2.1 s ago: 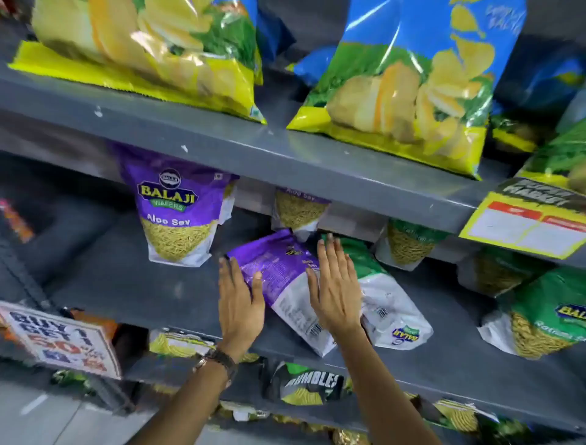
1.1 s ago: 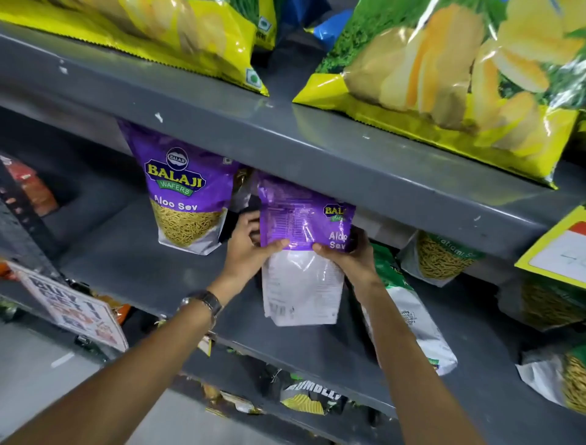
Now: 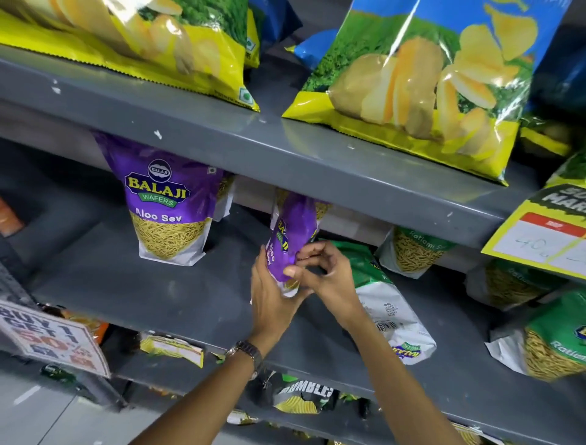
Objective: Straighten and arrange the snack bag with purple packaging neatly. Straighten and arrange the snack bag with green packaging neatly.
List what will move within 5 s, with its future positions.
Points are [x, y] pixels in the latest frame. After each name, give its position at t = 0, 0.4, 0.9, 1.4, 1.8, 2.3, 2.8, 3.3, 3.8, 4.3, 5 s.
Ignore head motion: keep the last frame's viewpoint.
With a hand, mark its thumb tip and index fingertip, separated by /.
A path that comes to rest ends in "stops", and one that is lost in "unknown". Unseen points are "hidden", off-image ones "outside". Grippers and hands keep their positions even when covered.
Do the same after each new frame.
green Ratlami Sev snack bag: [385, 303] [385, 303] [385, 303] [385, 303] [385, 303] [387, 304] [438, 294] [455, 297] [459, 295] [466, 301] [469, 297]
left hand: [315, 288]/[266, 245] [279, 276]/[247, 227] [261, 261]/[252, 233] [256, 259]/[250, 233] [314, 281]/[275, 263] [384, 332]/[365, 316] [397, 318]/[363, 265] [444, 356]/[390, 300] [450, 331]/[411, 279] [444, 322]/[399, 272] [445, 309]/[411, 276]
right hand: [284, 273]/[301, 254] [295, 246]/[305, 215] [301, 251]/[316, 237] [298, 247]/[321, 236] [406, 283]/[419, 280] [395, 315]/[403, 306] [437, 304]/[448, 282] [450, 295]/[474, 280] [473, 307]/[469, 304] [471, 294]/[489, 269] [473, 291]/[493, 280]

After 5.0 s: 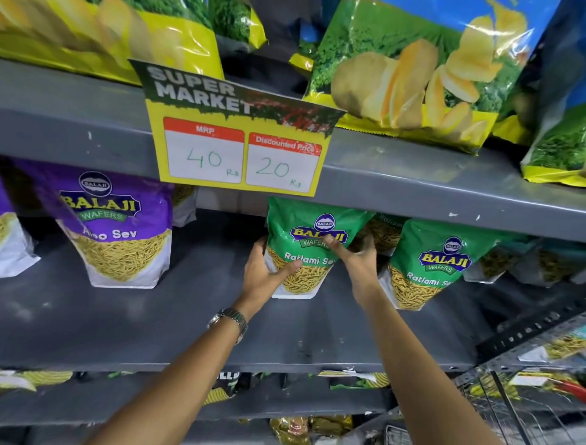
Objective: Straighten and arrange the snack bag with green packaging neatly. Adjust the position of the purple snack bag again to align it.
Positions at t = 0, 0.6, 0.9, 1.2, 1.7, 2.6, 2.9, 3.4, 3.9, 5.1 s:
green Ratlami Sev snack bag: [309, 246] [312, 248] [314, 249] [314, 249] [314, 249] [314, 249] [314, 249] [312, 243] [321, 270] [329, 299]
green Ratlami Sev snack bag: [434, 263] [434, 263] [434, 263] [426, 271] [437, 279] [457, 305] stops
left hand: [302, 263]/[275, 238] [298, 274]/[265, 254] [368, 292]/[355, 275] [403, 247]/[386, 244] [416, 263]/[408, 266] [436, 292]/[427, 291] [356, 296]/[356, 284] [283, 248]/[278, 239] [285, 274]/[281, 265] [240, 293]/[233, 275]
right hand: [325, 240]/[344, 226] [353, 232]/[366, 228] [476, 278]/[479, 283] [460, 262]/[447, 258] [468, 278]/[458, 274] [498, 309]/[486, 305] [430, 312]/[441, 305] [330, 260]/[332, 250] [338, 293]/[343, 289] [296, 347]/[320, 324]

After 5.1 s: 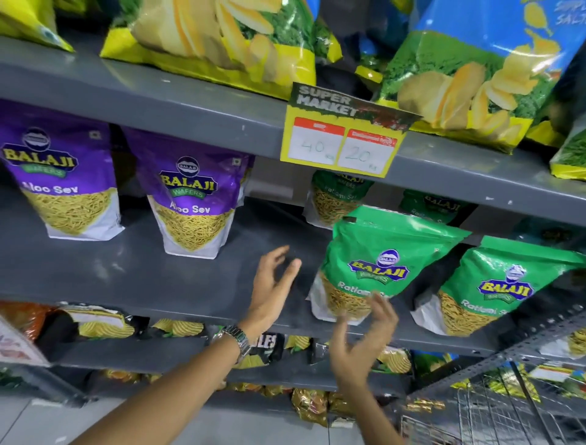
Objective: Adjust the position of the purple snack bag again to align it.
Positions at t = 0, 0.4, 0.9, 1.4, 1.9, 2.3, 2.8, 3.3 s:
purple Aloo Sev snack bag: [190, 195] [190, 195] [193, 207] [182, 229] stops
purple Aloo Sev snack bag: [55, 174] [55, 174] [55, 174] [55, 174] [55, 174] [55, 174] [76, 179] [49, 202]
left hand: [296, 263]/[290, 249] [136, 208]/[136, 204] [149, 202]/[165, 206] [132, 230]/[148, 231] [124, 233]/[139, 240] [22, 205]/[16, 200] [17, 179]/[42, 186] outside
right hand: [344, 308]/[364, 292] [233, 210]/[232, 206] [229, 209]/[220, 212] [223, 241]/[209, 244] [224, 251]/[230, 249] [50, 254]/[75, 230] [102, 190]/[103, 186] [79, 219]/[79, 222]

